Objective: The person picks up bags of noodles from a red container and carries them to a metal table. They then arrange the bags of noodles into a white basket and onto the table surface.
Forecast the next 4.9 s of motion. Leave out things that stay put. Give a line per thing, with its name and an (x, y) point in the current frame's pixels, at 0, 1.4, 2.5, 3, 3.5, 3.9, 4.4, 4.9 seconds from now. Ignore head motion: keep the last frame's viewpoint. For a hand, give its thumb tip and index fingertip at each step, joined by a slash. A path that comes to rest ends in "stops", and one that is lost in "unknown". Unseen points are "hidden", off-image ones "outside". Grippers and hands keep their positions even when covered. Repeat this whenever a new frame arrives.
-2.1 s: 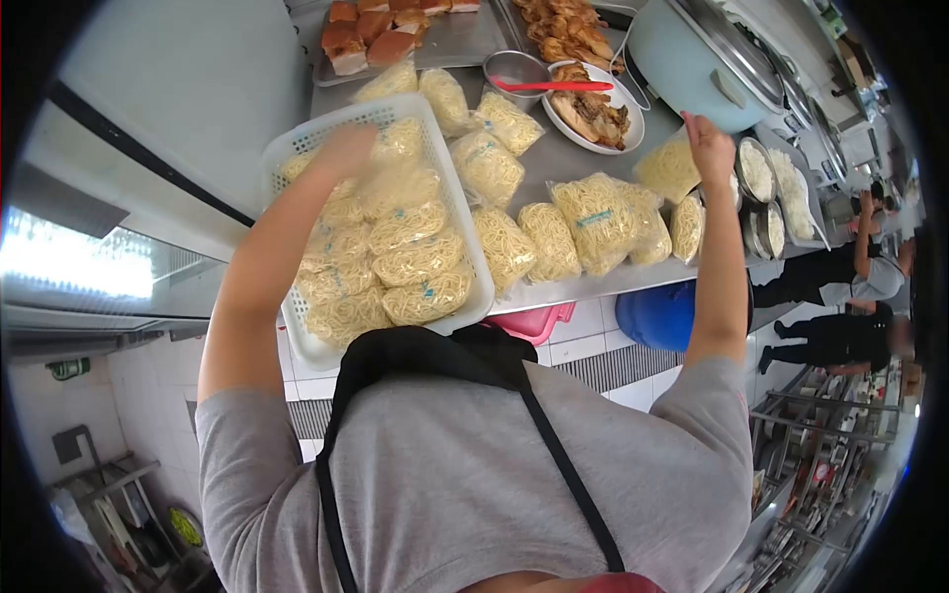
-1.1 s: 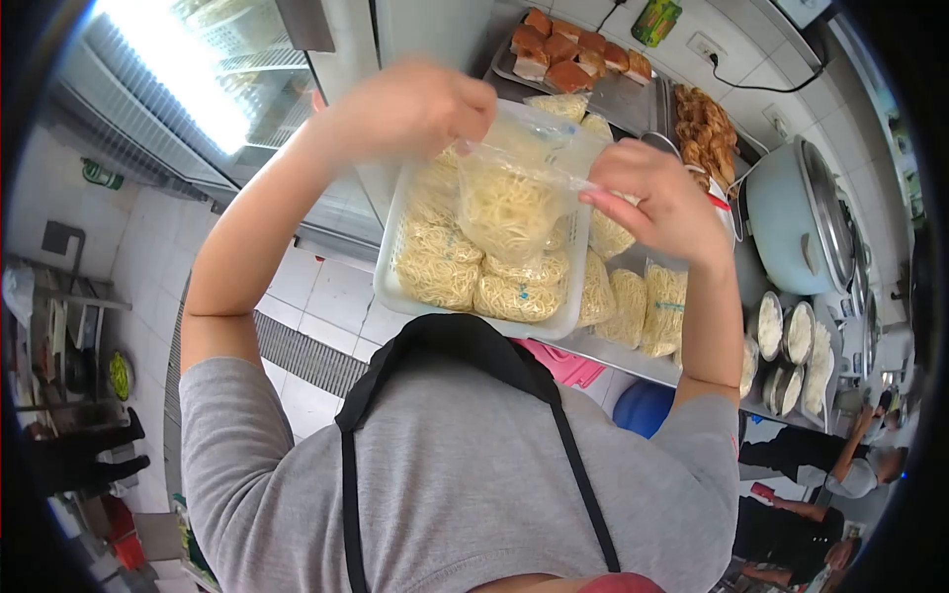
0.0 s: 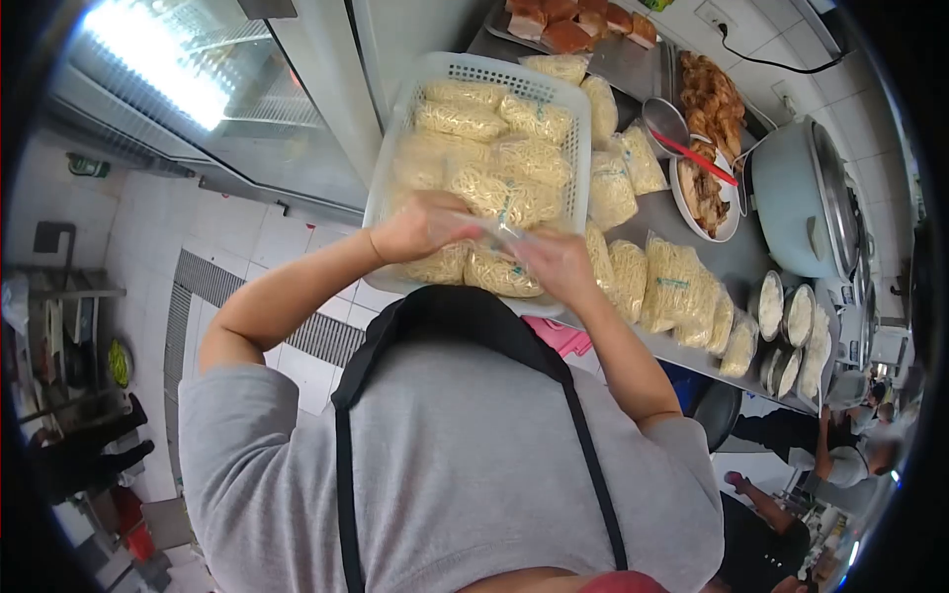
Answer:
clear bag of yellow noodles: (497, 200) (531, 174) (533, 181) (530, 171) (530, 171) (530, 171) (519, 167) (513, 165)
left hand: (471, 250)/(474, 242) (533, 166)/(542, 143) (549, 189)/(515, 182) (514, 137)/(524, 115) (498, 150)/(501, 139) (495, 127)/(501, 117) (471, 166)/(479, 144) (461, 122)/(462, 113)
right hand: (513, 253)/(511, 243) (573, 130)/(536, 117) (532, 151)/(519, 111) (562, 147)/(552, 123) (551, 148)/(552, 151) (557, 139)/(553, 134) (506, 165)/(515, 162) (517, 161)/(522, 137)

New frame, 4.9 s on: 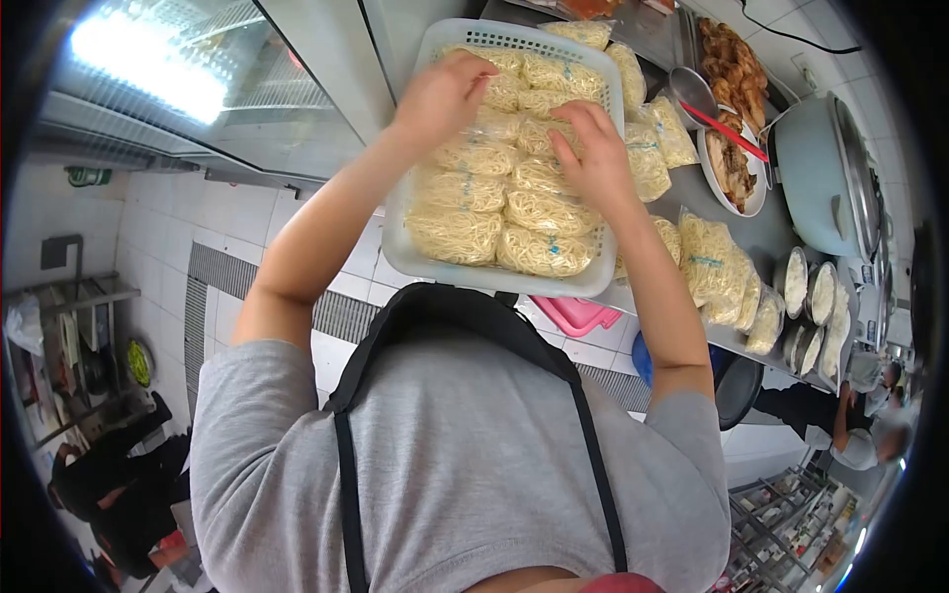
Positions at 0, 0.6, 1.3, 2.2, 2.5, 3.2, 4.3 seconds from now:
clear bag of yellow noodles: (645, 163) (645, 163) (645, 163) (645, 163) (638, 156) (617, 137) (512, 175)
left hand: (487, 94)/(487, 84) (455, 160)/(449, 150) (454, 105)/(473, 84) (461, 134)/(481, 120) (471, 165)/(484, 150) (604, 166)/(596, 110) (497, 130)/(472, 164)
right hand: (551, 136)/(555, 110) (483, 162)/(482, 151) (460, 156)/(491, 174) (538, 153)/(534, 122) (608, 151)/(623, 134) (629, 169)/(629, 153) (572, 184)/(594, 157)

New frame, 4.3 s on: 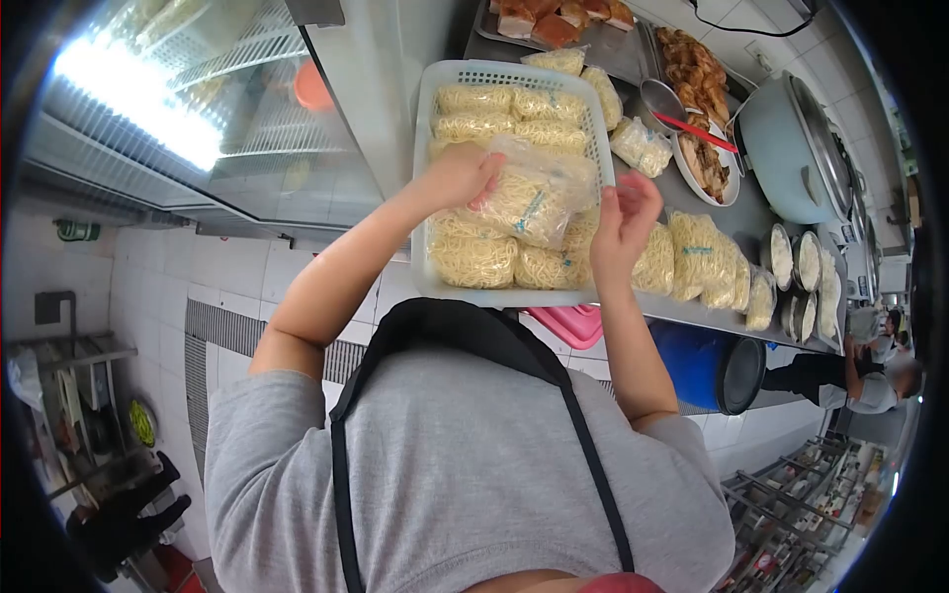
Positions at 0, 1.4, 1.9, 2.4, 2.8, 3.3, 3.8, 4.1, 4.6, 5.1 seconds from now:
clear bag of yellow noodles: (522, 197) (487, 91) (489, 92) (475, 78) stops
clear bag of yellow noodles: (603, 96) (608, 93) (628, 78) (569, 167) (539, 196) (531, 209) (526, 201) (516, 114) (483, 121) (488, 123)
left hand: (505, 158)/(485, 191) (506, 65)/(481, 72) (508, 66)/(491, 42) (543, 189)/(541, 119) (562, 89)/(547, 85) (510, 160)/(499, 191) (509, 226)/(528, 168) (483, 130)/(460, 81) (505, 119)/(488, 93) (504, 120)/(485, 93)
right hand: (578, 197)/(593, 172) (586, 67)/(606, 54) (626, 82)/(634, 61) (584, 153)/(552, 163) (545, 173)/(533, 147) (598, 166)/(610, 138) (535, 233)/(533, 172) (527, 150)/(538, 94) (549, 67)/(542, 39) (557, 59)/(564, 41)

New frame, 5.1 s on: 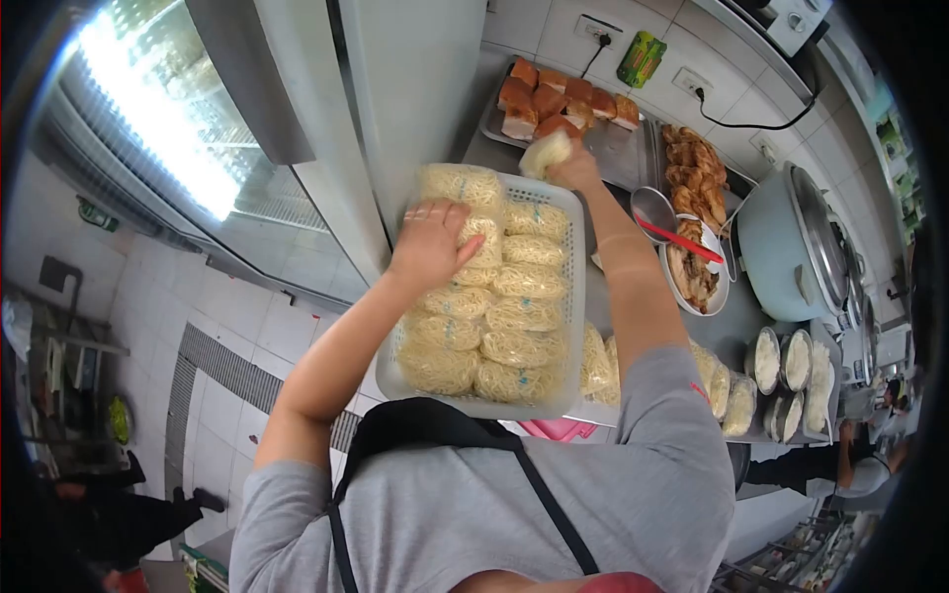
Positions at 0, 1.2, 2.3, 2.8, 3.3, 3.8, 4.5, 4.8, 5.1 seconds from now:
clear bag of yellow noodles: (546, 154) (531, 335) (518, 338) (506, 328) (566, 198) (549, 213) (541, 209) stops
clear bag of yellow noodles: (619, 265) (619, 265) (619, 265) (619, 265) (619, 265) (619, 265) (647, 273) (529, 330) (503, 328)
left hand: (477, 239)/(464, 209) (538, 272)/(537, 268) (486, 306)/(469, 334) (488, 338)/(508, 284) (512, 173)/(502, 134) (529, 240)/(523, 192) (601, 266)/(617, 198) (561, 243)/(566, 271) (506, 247)/(511, 262)
right hand: (550, 167)/(560, 147) (587, 267)/(568, 261) (551, 338)/(562, 317) (509, 356)/(504, 291) (571, 229)/(575, 185) (558, 231)/(554, 188) (653, 243)/(674, 240) (622, 246)/(624, 220) (537, 295)/(528, 282)

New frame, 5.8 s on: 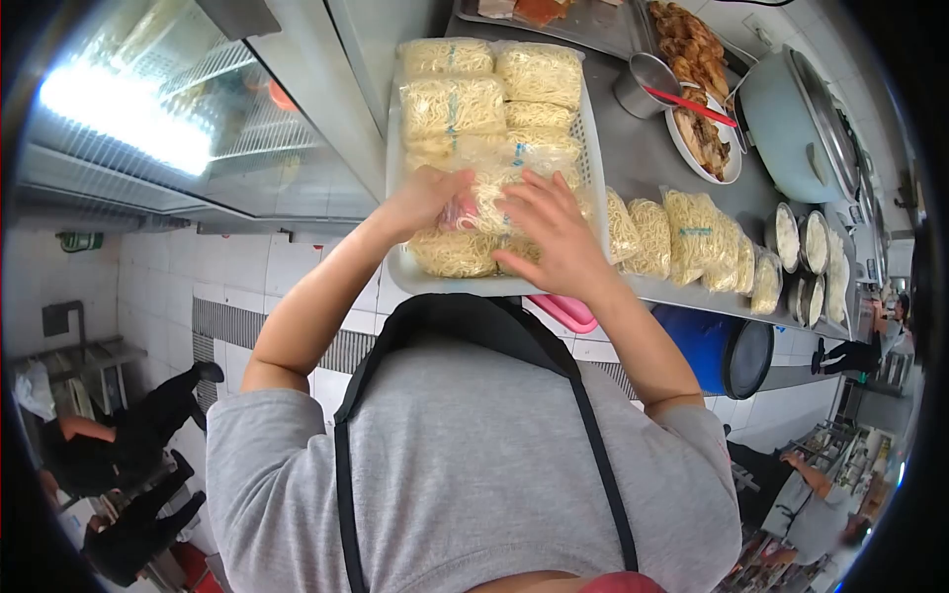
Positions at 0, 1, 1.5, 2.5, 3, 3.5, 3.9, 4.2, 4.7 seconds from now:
clear bag of yellow noodles: (512, 193) (548, 107) (542, 99) (548, 107) stops
clear bag of yellow noodles: (620, 226) (620, 226) (620, 226) (638, 190) (523, 210) (520, 197) (518, 196) (500, 191) (434, 143)
left hand: (475, 172)/(466, 209) (536, 101)/(535, 74) (478, 127)/(480, 64) (484, 173)/(490, 138) (505, 230)/(512, 186) (496, 205)/(495, 176) (486, 165)/(483, 173) (516, 186)/(530, 124) (405, 151)/(383, 111)
right hand: (515, 237)/(526, 182) (567, 132)/(544, 75) (561, 134)/(533, 42) (623, 211)/(661, 171) (554, 225)/(601, 168) (549, 203)/(564, 199) (557, 218)/(593, 180) (528, 226)/(516, 160) (466, 150)/(455, 103)

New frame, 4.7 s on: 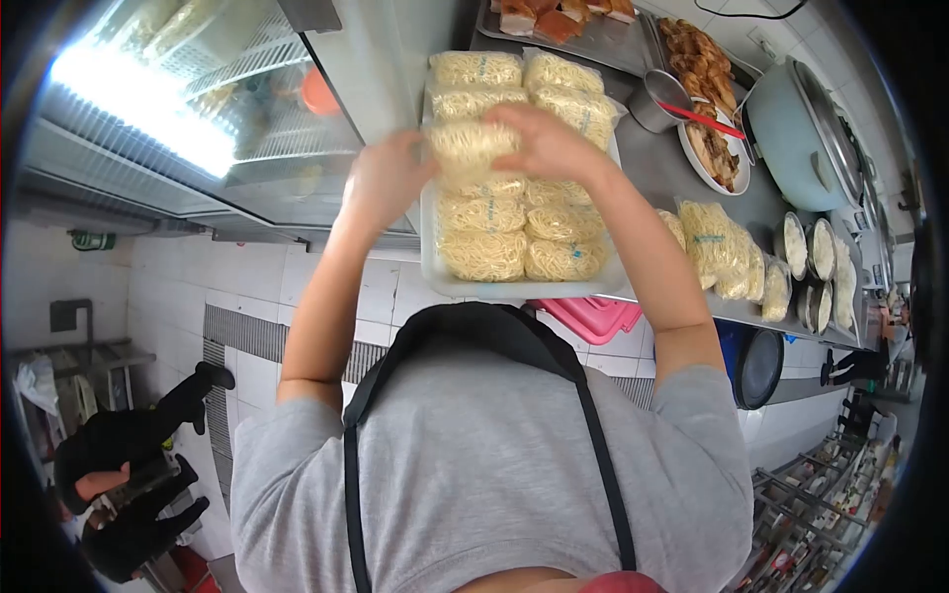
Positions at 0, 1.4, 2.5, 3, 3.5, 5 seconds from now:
clear bag of yellow noodles: (706, 243) (551, 225) (549, 240) (541, 225) (509, 212) (472, 195)
left hand: (443, 157)/(422, 118) (549, 216)/(549, 195) (549, 211)/(541, 215) (533, 196)/(515, 217) (477, 237)/(488, 181) (548, 214)/(553, 181)
right hand: (500, 158)/(489, 114) (582, 254)/(625, 202) (616, 249)/(609, 248) (562, 263)/(567, 203) (542, 243)/(552, 187) (645, 238)/(668, 224)

